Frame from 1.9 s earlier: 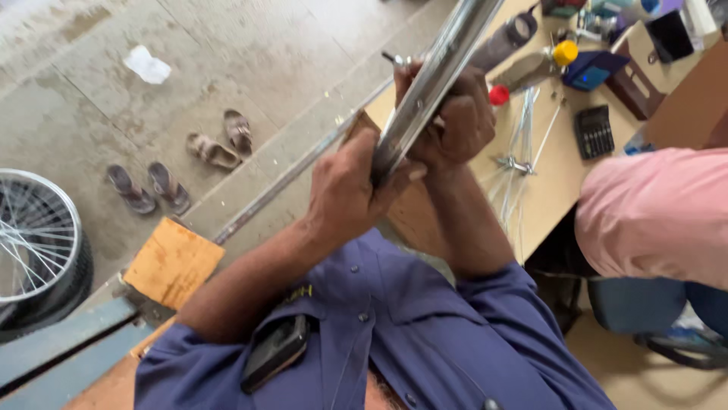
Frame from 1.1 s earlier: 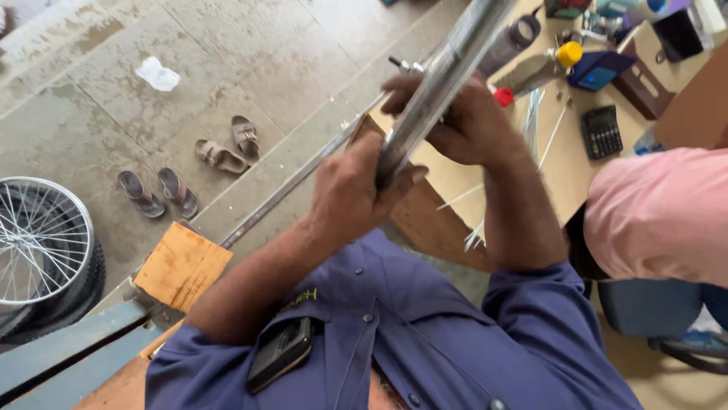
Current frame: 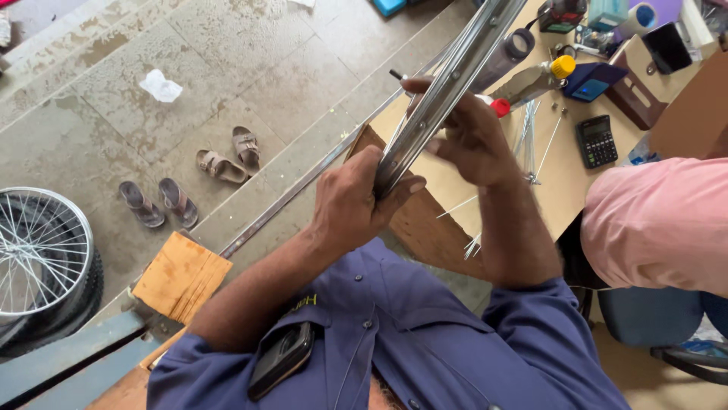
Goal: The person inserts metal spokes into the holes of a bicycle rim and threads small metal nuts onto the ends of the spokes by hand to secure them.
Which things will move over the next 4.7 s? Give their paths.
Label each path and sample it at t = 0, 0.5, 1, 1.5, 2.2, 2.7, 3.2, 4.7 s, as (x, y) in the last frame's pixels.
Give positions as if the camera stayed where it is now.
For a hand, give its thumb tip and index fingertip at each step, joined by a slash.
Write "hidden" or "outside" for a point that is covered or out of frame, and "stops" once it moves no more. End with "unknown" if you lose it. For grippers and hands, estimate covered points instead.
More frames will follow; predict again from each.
silver spoked bicycle wheel: (446, 91) (435, 87) (414, 80) (436, 90) (441, 96) (437, 75) (443, 91) (449, 100)
left hand: (424, 185)/(380, 182) (420, 178)/(383, 164) (397, 162)/(372, 92) (424, 188)/(390, 143) (418, 200)/(392, 158) (410, 195)/(384, 159) (416, 196)/(389, 154) (419, 194)/(400, 155)
right hand: (426, 144)/(425, 92) (392, 110)/(426, 101) (467, 105)/(478, 79) (431, 130)/(429, 72) (400, 130)/(410, 116) (412, 159)/(426, 122) (400, 125)/(417, 97) (422, 132)/(416, 107)

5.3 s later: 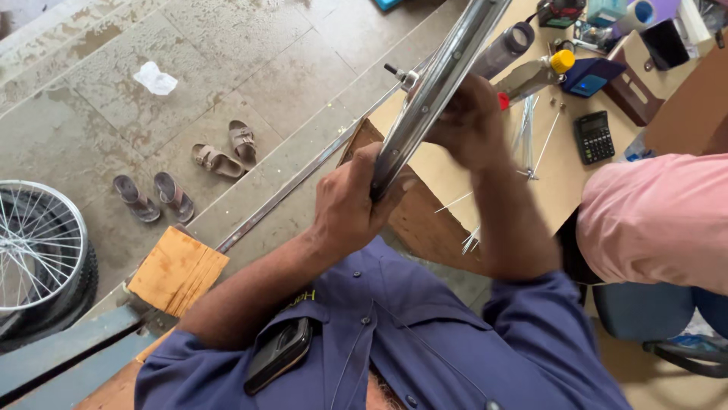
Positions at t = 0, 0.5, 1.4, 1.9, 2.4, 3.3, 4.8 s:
silver spoked bicycle wheel: (436, 89) (425, 96) (427, 93) (430, 93) (416, 90) (428, 98) (426, 81)
right hand: (412, 128)/(422, 82) (442, 101)/(421, 79) (420, 138)/(424, 77) (391, 99)/(429, 101) (418, 116)/(413, 94) (439, 132)/(432, 110) (431, 118)/(434, 90)

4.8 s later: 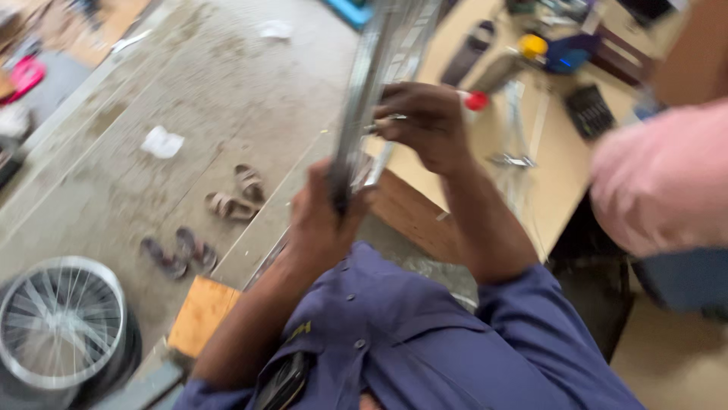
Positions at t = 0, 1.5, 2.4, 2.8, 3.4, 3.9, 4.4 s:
silver spoked bicycle wheel: (366, 96) (383, 96) (379, 107) (360, 103) (370, 105) (343, 93) (383, 108)
left hand: (368, 192)/(341, 164) (376, 197)/(350, 171) (384, 195)/(350, 176) (378, 189)/(345, 173) (382, 193)/(352, 170) (347, 136)/(318, 54) (362, 204)/(341, 141)
right hand: (380, 128)/(377, 102) (395, 138)/(381, 108) (362, 134)/(358, 94) (332, 116)/(365, 113) (344, 122)/(379, 108) (406, 113)/(403, 93) (384, 133)/(378, 111)

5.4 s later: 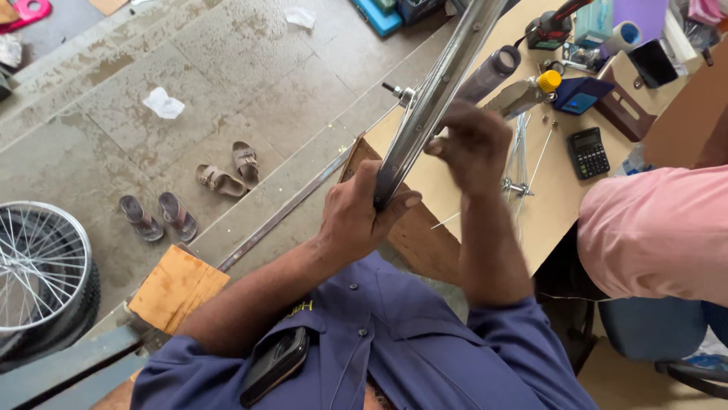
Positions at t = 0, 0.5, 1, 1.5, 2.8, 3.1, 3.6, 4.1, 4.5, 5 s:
silver spoked bicycle wheel: (431, 98) (443, 98) (454, 103) (439, 107) (445, 104) (442, 102) (443, 105) (439, 109) (442, 103) (437, 101)
left hand: (415, 198)/(387, 171) (421, 201)/(386, 188) (423, 198)/(392, 180) (416, 198)/(389, 179) (419, 192)/(390, 174) (417, 191)/(389, 172) (422, 191)/(392, 171) (423, 194)/(395, 179) (421, 187)/(395, 167) (416, 189)/(390, 172)
right hand: (430, 136)/(437, 113) (397, 146)/(386, 118) (393, 134)/(414, 103) (444, 159)/(414, 123) (436, 128)/(439, 114) (426, 157)/(416, 102) (405, 157)/(413, 117) (450, 124)/(440, 97) (407, 123)/(438, 122) (414, 151)/(417, 99)

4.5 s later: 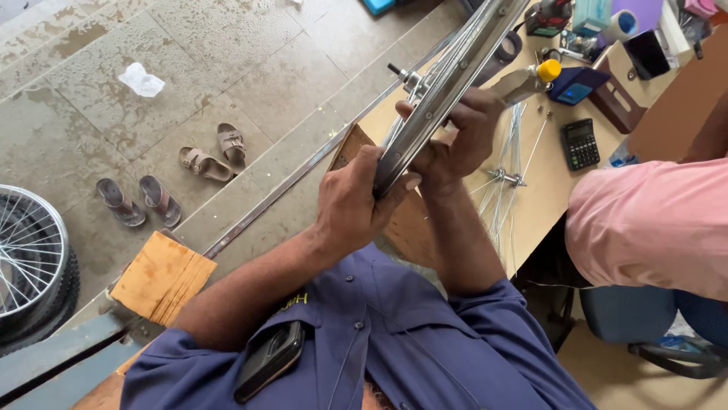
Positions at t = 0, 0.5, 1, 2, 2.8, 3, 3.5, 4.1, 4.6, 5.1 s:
silver spoked bicycle wheel: (442, 93) (438, 91) (439, 90) (428, 93) (433, 95) (439, 96) (445, 93) (440, 96) (440, 100) (435, 101)
right hand: (405, 112)/(438, 114) (412, 143)/(417, 87) (431, 122)/(439, 96) (417, 115)/(427, 103) (397, 108)/(417, 81) (399, 116)/(435, 114) (426, 140)/(439, 86) (403, 114)/(440, 118) (418, 149)/(420, 106) (425, 123)/(430, 106)

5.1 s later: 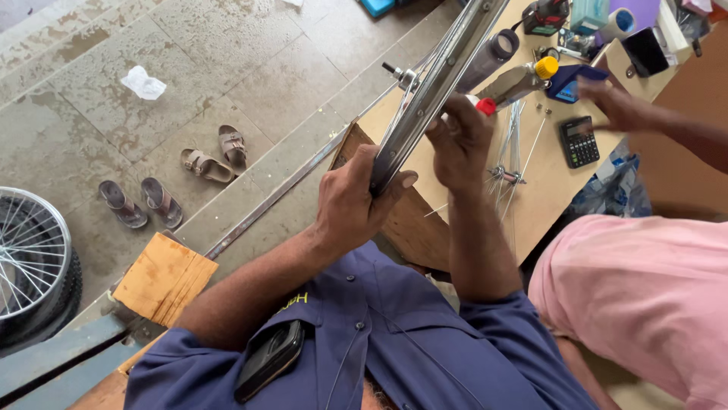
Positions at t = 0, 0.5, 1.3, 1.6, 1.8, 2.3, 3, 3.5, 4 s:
silver spoked bicycle wheel: (432, 91) (441, 88) (416, 85) (422, 84) (411, 96) (426, 91) (433, 87) (434, 95) (438, 88)
left hand: (413, 178)/(387, 160) (417, 181)/(390, 156) (404, 175)/(381, 162) (424, 170)/(373, 98) (435, 143)/(412, 28) (407, 187)/(385, 107) (417, 194)/(392, 110) (421, 190)/(397, 99) (424, 194)/(404, 108)
right hand: (423, 114)/(428, 96) (425, 136)/(436, 80) (390, 122)/(402, 81) (414, 133)/(416, 114) (417, 131)/(414, 100) (441, 109)/(426, 82) (394, 124)/(407, 101) (399, 112)/(429, 113) (408, 142)/(416, 111)

